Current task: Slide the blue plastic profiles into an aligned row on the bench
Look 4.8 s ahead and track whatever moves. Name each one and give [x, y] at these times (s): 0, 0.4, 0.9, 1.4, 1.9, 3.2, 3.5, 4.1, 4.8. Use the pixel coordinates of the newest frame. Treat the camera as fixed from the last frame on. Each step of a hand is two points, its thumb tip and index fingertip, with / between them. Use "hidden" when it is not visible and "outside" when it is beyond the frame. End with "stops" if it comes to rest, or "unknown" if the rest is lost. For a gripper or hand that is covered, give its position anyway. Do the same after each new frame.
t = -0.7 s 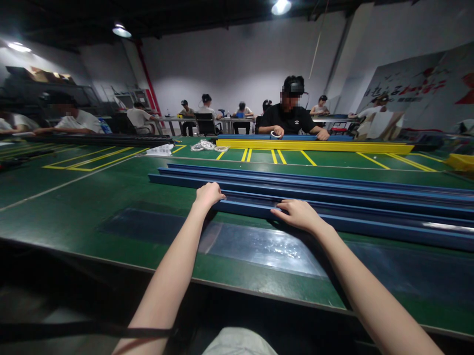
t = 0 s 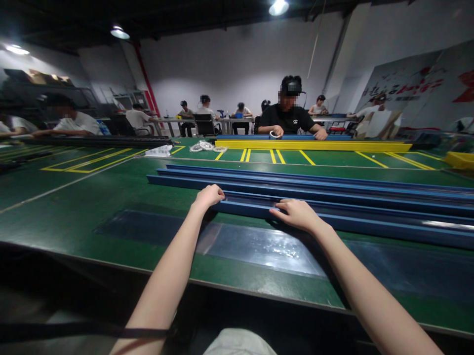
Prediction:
long blue plastic channel profile: [357, 223] [357, 224] [357, 223] [358, 223] [359, 223] [402, 226] [360, 220] [327, 215] [299, 206]
left hand: [223, 198]/[223, 199] [227, 197]/[219, 199] [228, 197]/[221, 199] [245, 199]/[232, 207] [261, 215]/[257, 211] [282, 212]/[278, 211] [256, 206]/[252, 207] [266, 210]/[265, 206] [253, 200]/[252, 202]
right hand: [271, 210]/[276, 214] [271, 210]/[276, 214] [271, 210]/[276, 214] [271, 210]/[276, 214] [270, 211]/[276, 214] [311, 218]/[311, 217] [339, 223]/[335, 217] [326, 216]/[317, 213] [322, 209]/[324, 210]

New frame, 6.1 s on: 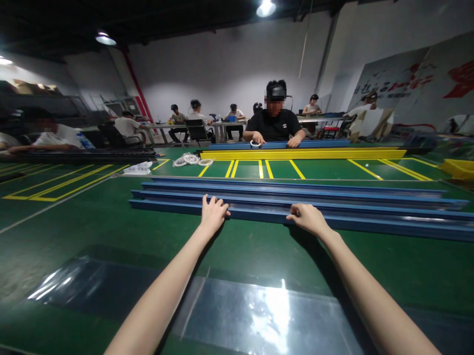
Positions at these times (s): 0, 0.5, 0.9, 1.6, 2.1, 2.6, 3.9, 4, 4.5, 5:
long blue plastic channel profile: [285, 214] [282, 209] [275, 210] stops
long blue plastic channel profile: [274, 191] [274, 191] [274, 191] [272, 194] [271, 193] [267, 191] [267, 227] [266, 228] [259, 229] [243, 227]
left hand: [227, 211]/[227, 212] [230, 209]/[227, 211] [238, 185]/[235, 186] [256, 185]/[252, 179] [256, 185]/[252, 177] [257, 187]/[251, 168] [240, 236]/[234, 215] [239, 236]/[234, 215] [225, 234]/[222, 214] [233, 233]/[231, 216]
right hand: [287, 216]/[291, 217] [287, 213]/[293, 213] [278, 187]/[282, 187] [268, 186]/[270, 180] [268, 187]/[271, 179] [277, 188]/[280, 170] [260, 241]/[268, 218] [262, 240]/[268, 218] [338, 239]/[341, 234] [321, 231]/[328, 237]

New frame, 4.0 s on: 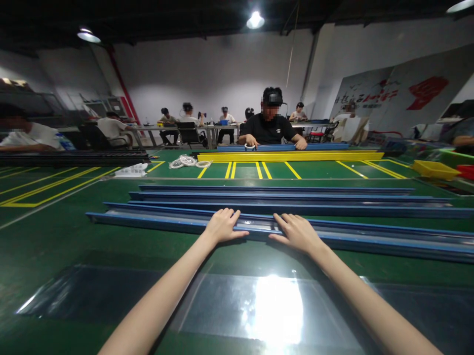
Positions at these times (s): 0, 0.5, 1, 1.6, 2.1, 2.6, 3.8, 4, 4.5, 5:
long blue plastic channel profile: [267, 227] [259, 229] [245, 227] [217, 222] [190, 220] [181, 219] [168, 216] [167, 217] [164, 217] [163, 217]
clear plastic film strip: hidden hidden hidden hidden hidden hidden [271, 306] [271, 306] [269, 298] [271, 294]
left hand: [248, 233]/[240, 214] [234, 232]/[228, 213] [242, 231]/[238, 214] [260, 222]/[257, 217] [230, 218]/[232, 213] [220, 217]/[223, 212] [236, 217]/[235, 212] stops
right hand: [271, 235]/[273, 215] [338, 231]/[339, 227] [323, 224]/[329, 230] [274, 222]/[282, 225] [312, 219]/[315, 226] [318, 220]/[322, 229] [282, 225]/[282, 221] [282, 264]/[282, 260] [294, 286]/[287, 274] [296, 276]/[291, 281]

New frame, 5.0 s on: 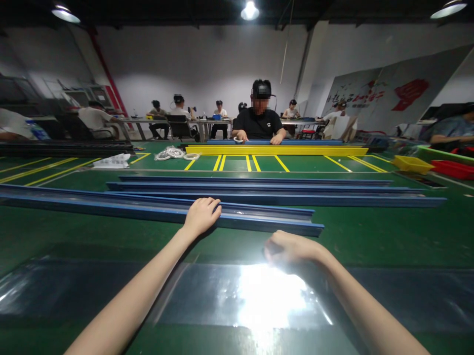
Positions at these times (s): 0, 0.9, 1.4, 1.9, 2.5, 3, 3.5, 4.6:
long blue plastic channel profile: [142, 207] [141, 209] [140, 208] [140, 207] [142, 207] [143, 207] [140, 208] [134, 214]
clear plastic film strip: [250, 281] [242, 220] [234, 214] [228, 213] [230, 214] [230, 214] [231, 212] [226, 219]
left hand: [220, 206]/[220, 202] [239, 217]/[231, 220] [205, 197]/[190, 205] [184, 192]/[176, 197] [227, 200]/[228, 199] [231, 213]/[234, 202] [240, 207]/[241, 202] [264, 219]/[260, 211]
right hand: [276, 263]/[272, 268] [288, 215]/[284, 215] [306, 207]/[302, 210] [295, 205]/[295, 209] [274, 204]/[272, 209] [281, 202]/[277, 203] [276, 207]/[275, 214] [283, 209]/[283, 215]

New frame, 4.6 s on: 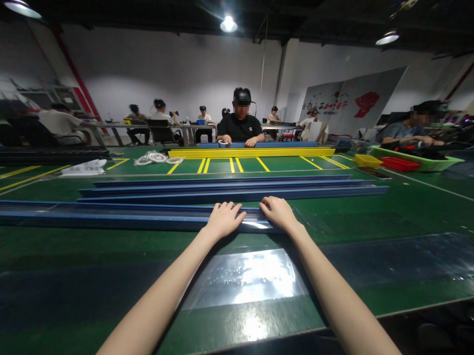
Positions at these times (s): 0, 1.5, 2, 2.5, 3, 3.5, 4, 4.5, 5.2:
clear plastic film strip: [210, 215] [209, 217] [205, 217] [201, 217] [195, 216] [193, 215] [188, 215] [186, 216] [183, 214]
left hand: [245, 213]/[242, 207] [242, 215]/[239, 208] [235, 217]/[237, 207] [230, 215]/[236, 207] [227, 213]/[227, 206] [229, 213]/[232, 207] [230, 215]/[230, 206] [233, 215]/[233, 206] [224, 212]/[229, 207]
right hand: [262, 203]/[263, 208] [265, 212]/[263, 210] [273, 211]/[269, 207] [266, 215]/[263, 211] [275, 207]/[274, 209] [265, 212]/[268, 214] [271, 209]/[270, 209] [263, 214]/[264, 213] [268, 212]/[267, 211]

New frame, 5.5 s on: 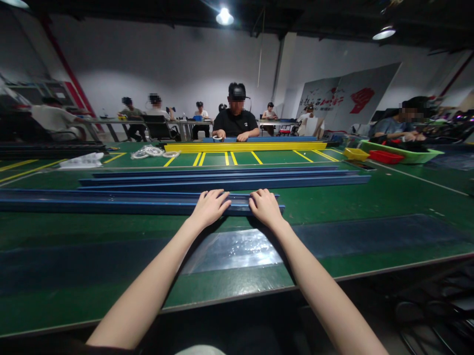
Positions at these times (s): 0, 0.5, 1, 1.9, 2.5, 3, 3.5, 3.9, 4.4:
left hand: [229, 201]/[230, 195] [238, 205]/[237, 200] [255, 210]/[248, 206] [249, 210]/[245, 204] [249, 210]/[243, 209] stops
right hand: [251, 199]/[251, 198] [288, 180]/[282, 183] [284, 190]/[284, 200] [280, 198]/[281, 201] [280, 203]/[280, 206] stops

